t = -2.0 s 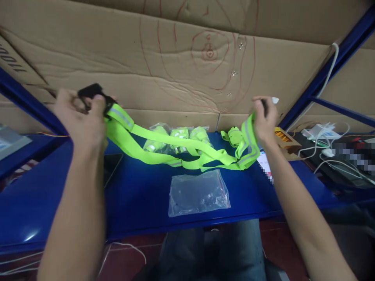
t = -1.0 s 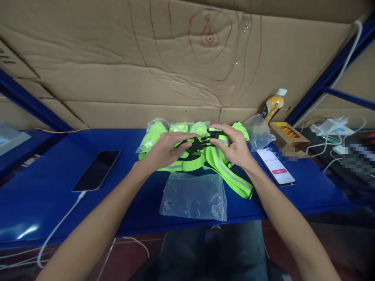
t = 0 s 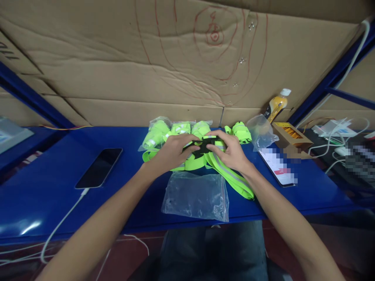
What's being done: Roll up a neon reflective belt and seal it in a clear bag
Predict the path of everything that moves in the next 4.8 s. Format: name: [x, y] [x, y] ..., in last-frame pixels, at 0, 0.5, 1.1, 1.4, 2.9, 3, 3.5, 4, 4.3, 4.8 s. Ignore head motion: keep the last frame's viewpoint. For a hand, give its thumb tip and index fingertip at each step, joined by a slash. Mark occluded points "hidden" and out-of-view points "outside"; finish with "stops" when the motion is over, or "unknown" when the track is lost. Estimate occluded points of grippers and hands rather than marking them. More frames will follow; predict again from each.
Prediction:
neon reflective belt with black buckle: [205, 156] [203, 152] [200, 148] [193, 140] [199, 140] [199, 141] [191, 145] [200, 138] [197, 138] [201, 144]
right hand: [207, 145]/[204, 137] [216, 142]/[207, 142] [208, 140]/[205, 138] [215, 131]/[205, 121] [215, 134]/[215, 114] [215, 134]/[210, 121] [208, 146]/[199, 125] [220, 136]/[211, 129] [213, 143]/[203, 134] [214, 144]/[203, 130]

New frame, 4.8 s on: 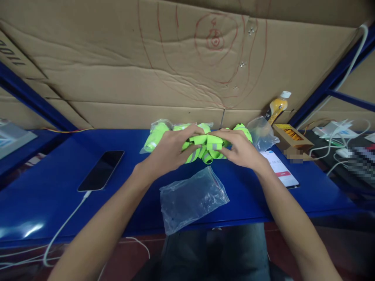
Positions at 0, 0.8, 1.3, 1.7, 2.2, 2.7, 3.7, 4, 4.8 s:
neon reflective belt with black buckle: [203, 147] [196, 134] [200, 139] [202, 143] [196, 141] [204, 145] [202, 146] [206, 139] [208, 148]
left hand: [202, 145]/[203, 137] [194, 143]/[189, 138] [207, 147]/[207, 132] [201, 132]/[202, 140] [197, 149]/[192, 140] [204, 143]/[206, 127] [205, 154]/[208, 133] [211, 151]/[205, 128] [211, 160]/[217, 132]
right hand: [216, 147]/[204, 133] [210, 148]/[201, 129] [213, 147]/[205, 142] [218, 144]/[203, 140] [207, 152]/[203, 126] [209, 151]/[205, 135] [200, 150]/[207, 128] [207, 143]/[213, 130] [207, 155]/[207, 143]

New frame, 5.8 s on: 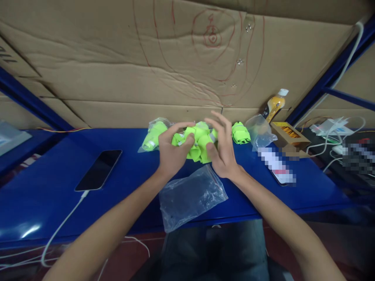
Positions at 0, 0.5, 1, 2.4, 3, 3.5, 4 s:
neon reflective belt with black buckle: [197, 144] [197, 145] [198, 142] [202, 136] [197, 139] [205, 148] [201, 153]
left hand: [193, 133]/[195, 127] [195, 140]/[198, 131] [187, 128]/[187, 116] [194, 127]/[200, 129] [199, 145]/[193, 129] [211, 156]/[208, 139] unknown
right hand: [205, 148]/[204, 123] [210, 128]/[208, 129] [205, 142]/[206, 132] [218, 136]/[209, 124] [201, 154]/[199, 122] [204, 163]/[198, 141] [204, 155]/[194, 147]

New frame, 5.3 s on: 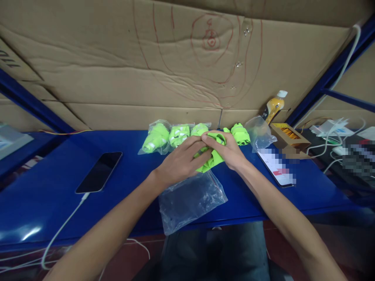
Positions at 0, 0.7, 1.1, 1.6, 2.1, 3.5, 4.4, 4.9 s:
neon reflective belt with black buckle: [211, 151] [200, 149] [205, 147] [201, 135] [205, 137] [214, 146] [207, 144] [254, 108]
empty clear zip bag: [192, 201] [192, 201] [192, 201] [192, 201] [192, 201] [192, 201] [192, 201] [188, 185]
left hand: [206, 163]/[215, 155] [187, 129]/[197, 136] [210, 150]/[204, 147] [201, 137]/[193, 127] [200, 139]/[199, 125] [207, 151]/[208, 128] [192, 128]/[188, 116] [201, 166]/[196, 161]
right hand: [199, 136]/[201, 139] [204, 144]/[201, 145] [219, 132]/[213, 131] [204, 141]/[209, 111] [219, 125]/[213, 124] [226, 125]/[228, 141] [217, 128]/[221, 127] [284, 101]/[286, 101]

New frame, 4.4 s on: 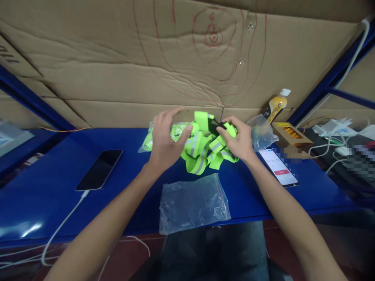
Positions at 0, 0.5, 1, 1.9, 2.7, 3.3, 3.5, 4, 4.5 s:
neon reflective belt with black buckle: [207, 144] [256, 107] [255, 118] [213, 125] [174, 119] [189, 131] [203, 136] [211, 130] [213, 134]
empty clear zip bag: [194, 204] [188, 184] [202, 173] [234, 148] stops
left hand: [193, 127]/[189, 115] [202, 166]/[197, 160] [218, 113]/[213, 110] [204, 125]/[201, 81] [184, 95]/[175, 95] [199, 116]/[196, 117] [211, 124]/[205, 108] [208, 118]/[213, 106] [210, 121]/[211, 109]
right hand: [218, 128]/[222, 126] [287, 100]/[289, 100] [281, 102]/[282, 102] [207, 105]/[211, 105] [222, 99]/[226, 95] [222, 129]/[221, 101] [207, 115]/[214, 121] [216, 103]/[221, 111] [217, 106]/[224, 114]

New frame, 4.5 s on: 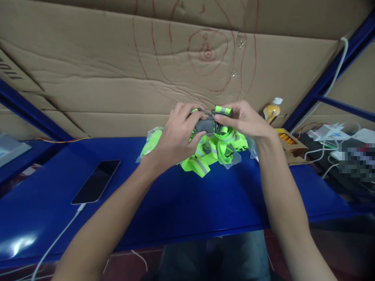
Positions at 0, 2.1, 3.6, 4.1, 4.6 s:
neon reflective belt with black buckle: [209, 144] hidden [206, 175] [201, 174] [197, 169]

